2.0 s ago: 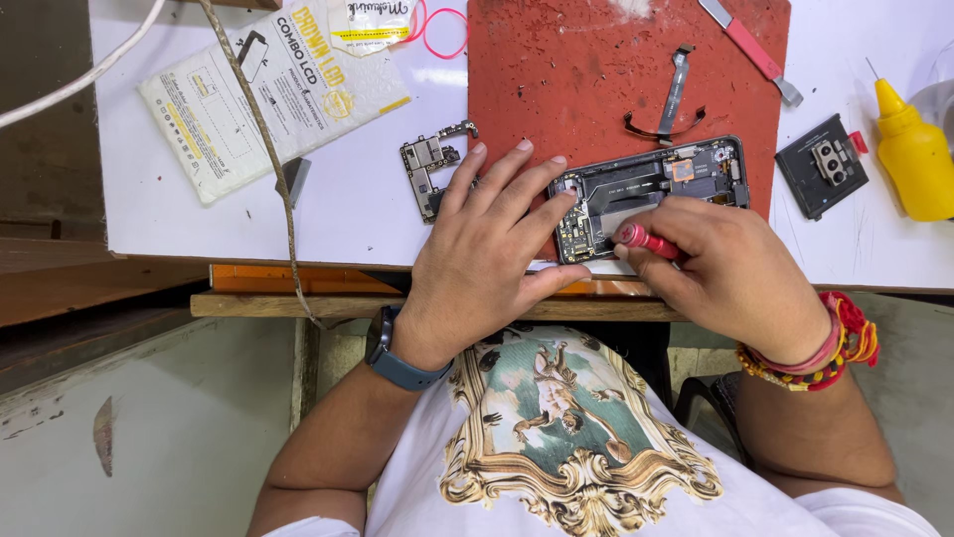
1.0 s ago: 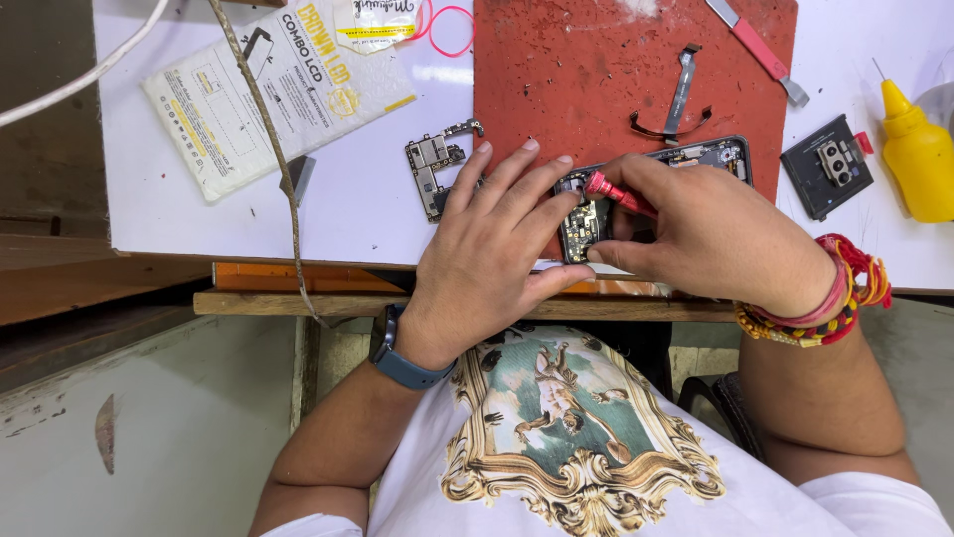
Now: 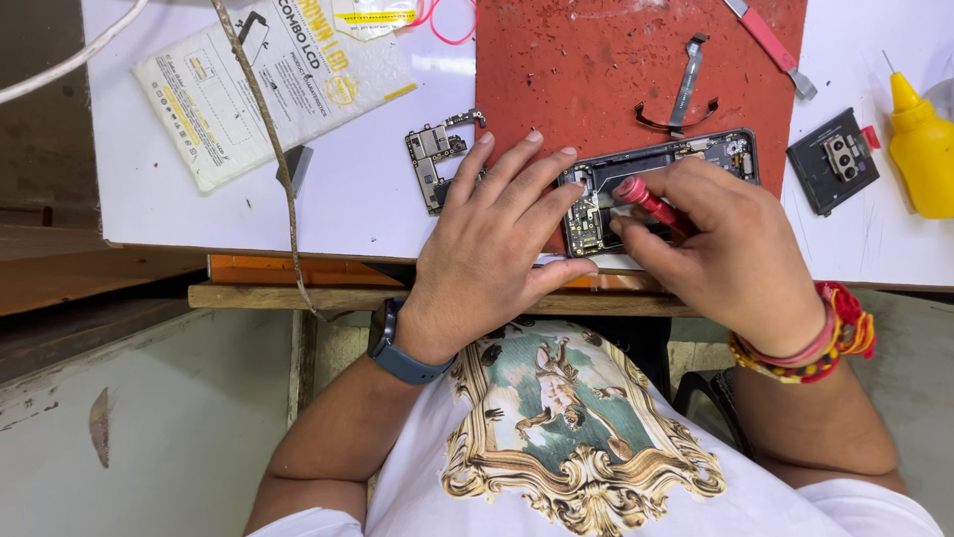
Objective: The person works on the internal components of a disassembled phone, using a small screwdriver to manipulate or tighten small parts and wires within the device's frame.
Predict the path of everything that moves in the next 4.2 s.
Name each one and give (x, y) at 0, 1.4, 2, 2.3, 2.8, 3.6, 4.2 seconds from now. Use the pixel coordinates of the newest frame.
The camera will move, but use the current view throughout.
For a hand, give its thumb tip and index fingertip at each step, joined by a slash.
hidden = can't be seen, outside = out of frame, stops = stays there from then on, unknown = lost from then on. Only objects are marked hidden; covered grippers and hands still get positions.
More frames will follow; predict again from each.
red precision screwdriver: (656, 206) (600, 237) (598, 225) (636, 205) (617, 198) (638, 188) (779, 159)
small circuit board with white wire: (584, 224) (579, 220) (578, 240) (582, 224) (582, 229) (583, 229) (677, 195)
right hand: (624, 226)/(637, 186) (607, 247)/(589, 217) (596, 236)/(583, 202) (619, 231)/(611, 183) (595, 225)/(604, 180) (600, 218)/(624, 197) (720, 175)/(729, 170)

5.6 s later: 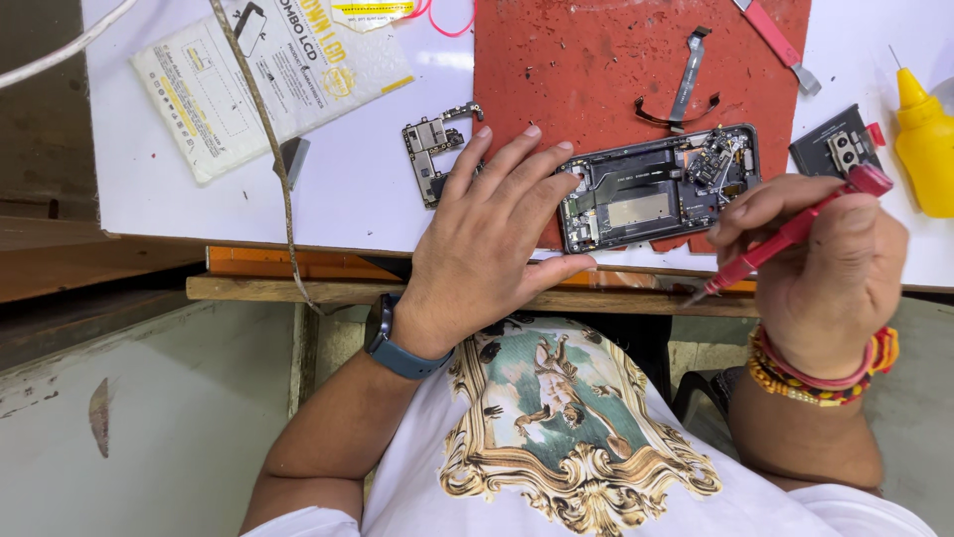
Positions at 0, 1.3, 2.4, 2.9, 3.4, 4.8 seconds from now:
red precision screwdriver: (783, 239) (754, 232) (735, 216) (833, 163) (696, 50) (672, 88)
open black phone frame: (659, 188) (654, 185) (658, 190) (660, 194) (642, 202) (642, 202)
left hand: (592, 270)/(569, 178) (588, 270)/(567, 193) (601, 279)/(566, 177) (600, 274)/(567, 181) (521, 229)/(514, 186) (516, 190)/(512, 158)
right hand: (864, 209)/(759, 236) (754, 224)/(748, 212) (744, 221)/(763, 202) (848, 161)/(865, 149) (690, 52)/(714, 22) (663, 94)/(690, 63)

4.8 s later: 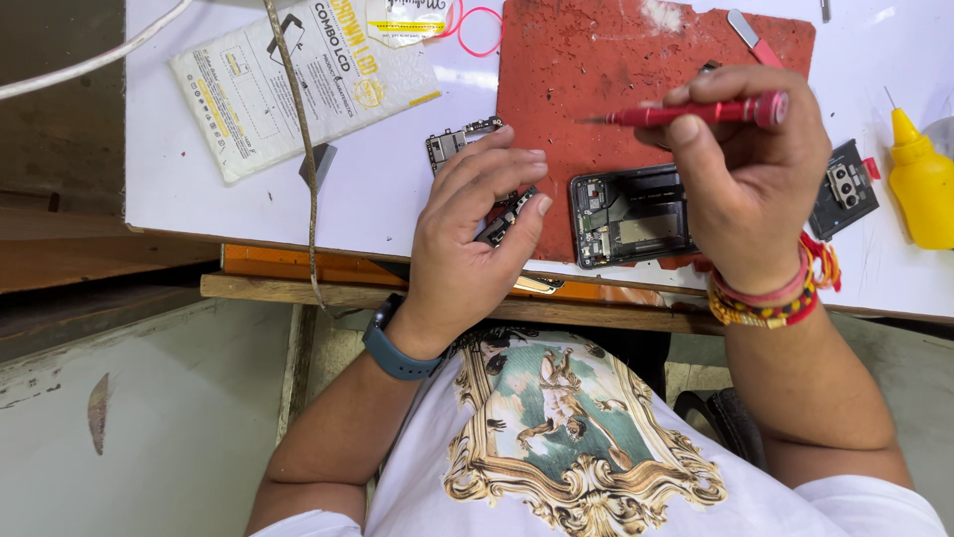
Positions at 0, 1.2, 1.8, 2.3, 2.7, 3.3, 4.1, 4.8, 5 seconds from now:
red precision screwdriver: (689, 113) (682, 205) (682, 192) (664, 180) (663, 181) (677, 207) (665, 226) (668, 181) (665, 178)
left hand: (540, 202)/(539, 172) (562, 217)/(561, 198) (565, 216)/(557, 174) (581, 235)/(572, 205) (582, 235)/(571, 202) (578, 225)/(568, 191) (574, 233)/(571, 217) (577, 232)/(573, 185) (576, 232)/(573, 184)
right hand: (681, 119)/(706, 92) (670, 209)/(695, 183) (669, 196)/(695, 169) (657, 183)/(678, 157) (658, 185)/(679, 160) (657, 206)/(684, 181) (647, 228)/(671, 202) (661, 182)/(681, 158) (658, 183)/(679, 158)

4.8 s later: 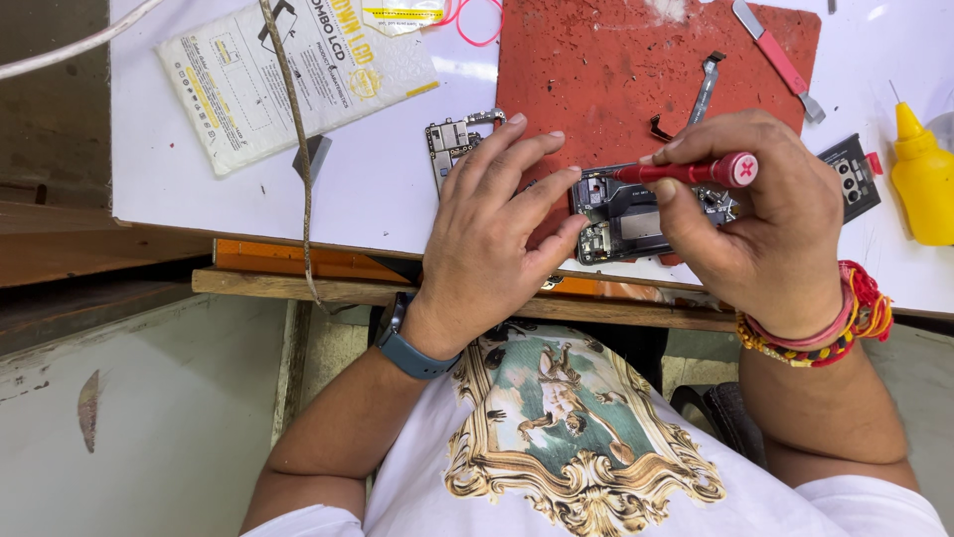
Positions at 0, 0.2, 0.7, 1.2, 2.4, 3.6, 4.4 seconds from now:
red precision screwdriver: (671, 173) (668, 170) (663, 168) (671, 152) hidden hidden hidden
open black phone frame: (653, 210) (653, 210) (650, 212) (657, 218) (675, 191) (630, 216) (683, 197)
left hand: (578, 226)/(574, 178) (577, 226)/(574, 177) (577, 226)/(573, 186) (578, 229)/(575, 196) (612, 201)/(599, 168) (577, 232)/(562, 189) (650, 243)/(632, 166)
right hand: (664, 174)/(685, 149) (660, 175)/(683, 149) (657, 180)/(670, 153) (654, 169)/(679, 140) (663, 128)/(680, 82) (614, 157)/(619, 112) (709, 144)/(710, 84)

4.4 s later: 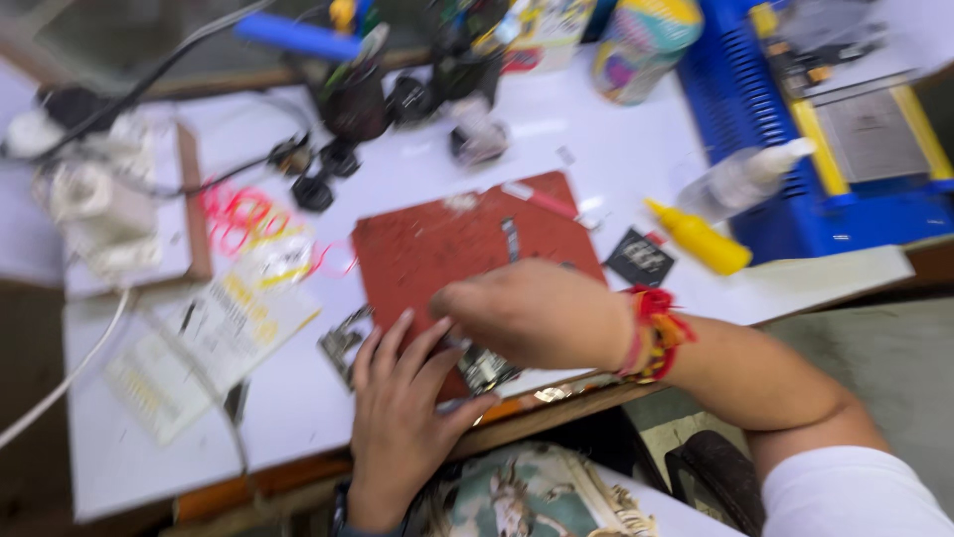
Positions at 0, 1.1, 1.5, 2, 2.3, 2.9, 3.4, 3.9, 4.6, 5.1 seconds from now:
red precision screwdriver: hidden (629, 303) (581, 314) (584, 311) (580, 311) (590, 305) (563, 331) (538, 358) (540, 345) (512, 352)
small circuit board with white wire: (464, 376) (464, 376) (490, 343) (506, 336) (535, 316) (552, 308) (482, 364) (440, 386) (444, 369) (418, 388)
open black phone frame: (487, 367) (522, 340) (522, 340) (525, 339) (519, 342) stops
left hand: (491, 402)/(454, 354) (490, 411)/(460, 352) (489, 413)/(455, 356) (489, 408)/(456, 355) (496, 405)/(464, 353) (496, 407)/(462, 356) (494, 415)/(455, 354) (474, 401)/(461, 373) (466, 395)/(454, 378) (457, 387)/(454, 364)
right hand: (466, 341)/(445, 313) (596, 314)/(607, 274) (546, 336)/(556, 288) (555, 334)/(556, 281) (555, 332)/(554, 281) (564, 322)/(567, 284) (542, 347)/(542, 313) (514, 379)/(513, 340) (527, 360)/(516, 336) (494, 381)/(487, 342)

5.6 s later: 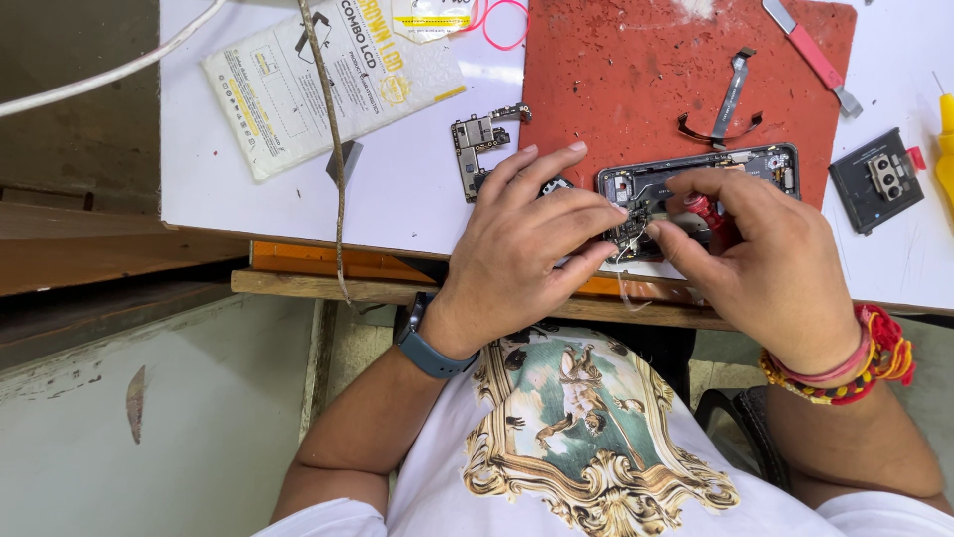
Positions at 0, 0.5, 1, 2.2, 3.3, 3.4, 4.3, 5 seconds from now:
red precision screwdriver: (707, 213) (695, 207) (689, 210) (667, 193) (668, 195) (668, 195) (674, 193) (685, 236)
left hand: (611, 251)/(617, 217) (613, 263)/(615, 238) (609, 273)/(618, 238) (612, 272)/(616, 242) (613, 272)/(606, 255) stops
right hand: (658, 231)/(673, 189) (648, 226)/(664, 183) (643, 233)/(654, 186) (630, 216)/(631, 182) (629, 212)/(632, 180) (628, 211)/(631, 178) (638, 208)/(642, 170) (645, 250)/(654, 210)

